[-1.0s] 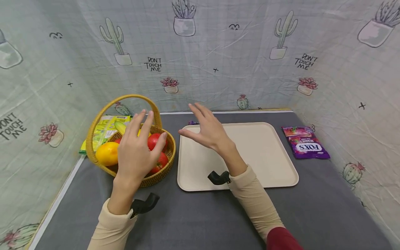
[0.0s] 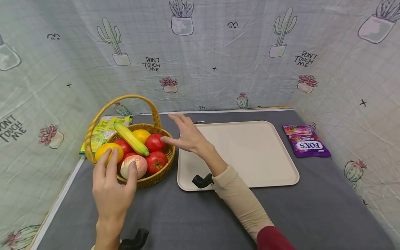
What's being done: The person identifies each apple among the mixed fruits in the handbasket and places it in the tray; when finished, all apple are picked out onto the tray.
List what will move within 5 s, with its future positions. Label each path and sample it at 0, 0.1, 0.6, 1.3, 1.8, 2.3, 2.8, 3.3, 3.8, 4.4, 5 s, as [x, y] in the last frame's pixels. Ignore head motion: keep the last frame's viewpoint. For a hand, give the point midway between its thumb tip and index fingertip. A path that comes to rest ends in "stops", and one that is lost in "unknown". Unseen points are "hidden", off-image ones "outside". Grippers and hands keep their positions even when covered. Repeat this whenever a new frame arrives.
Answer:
left hand: [123, 157] [121, 160] [122, 174] [123, 178] [102, 176] [97, 168] stops
right hand: [163, 127] [161, 127] [157, 130] [151, 134] [148, 137] [147, 137] [147, 141] [145, 142] [143, 144] [147, 143] [152, 143]

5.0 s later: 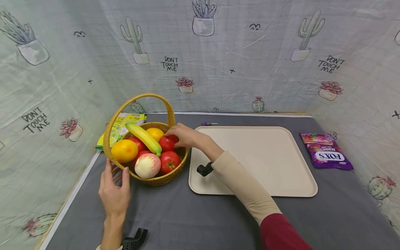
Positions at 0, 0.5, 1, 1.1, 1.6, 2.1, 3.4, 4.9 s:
red apple: [169, 142] [169, 142] [170, 142] [169, 142] [169, 142] [169, 142] [173, 137] [199, 135]
right hand: [166, 142] [168, 142] [169, 142] [168, 142] [167, 142] [167, 142] [173, 138] [200, 136]

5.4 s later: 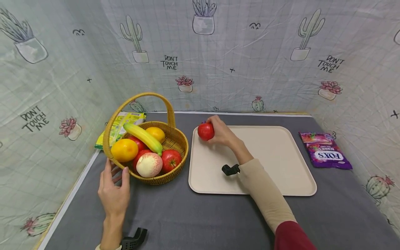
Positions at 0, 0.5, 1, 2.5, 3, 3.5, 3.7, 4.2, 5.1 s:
right hand: [206, 132] [204, 131] [201, 129] [199, 124] [190, 121] [175, 128] [168, 135] [155, 151] [146, 167]

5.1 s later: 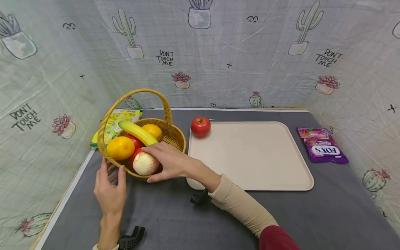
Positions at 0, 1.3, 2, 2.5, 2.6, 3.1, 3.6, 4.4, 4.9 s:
pale pink peach: [146, 162] [145, 157] [163, 136] [168, 136] [168, 136] stops
right hand: [143, 166] [141, 157] [159, 134] stops

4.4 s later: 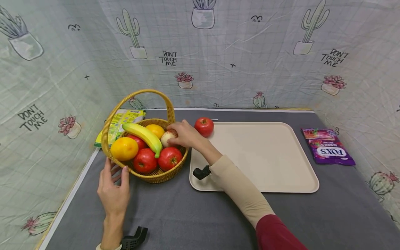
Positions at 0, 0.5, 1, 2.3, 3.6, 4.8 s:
red apple: [169, 158] [169, 158] [169, 158] [169, 158] [166, 149] [183, 139]
right hand: [165, 136] [164, 135] [164, 143] [161, 159] [162, 148] [177, 137]

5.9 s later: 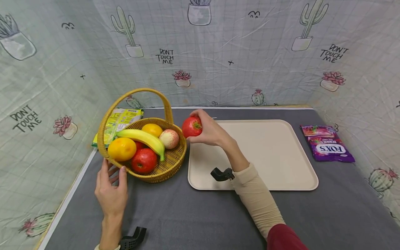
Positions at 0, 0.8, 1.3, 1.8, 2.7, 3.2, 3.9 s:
red apple: [193, 127] [216, 115] [224, 118] [223, 123] stops
right hand: [187, 127] [212, 114] [220, 116] [220, 121] [222, 121] [223, 118] [218, 110]

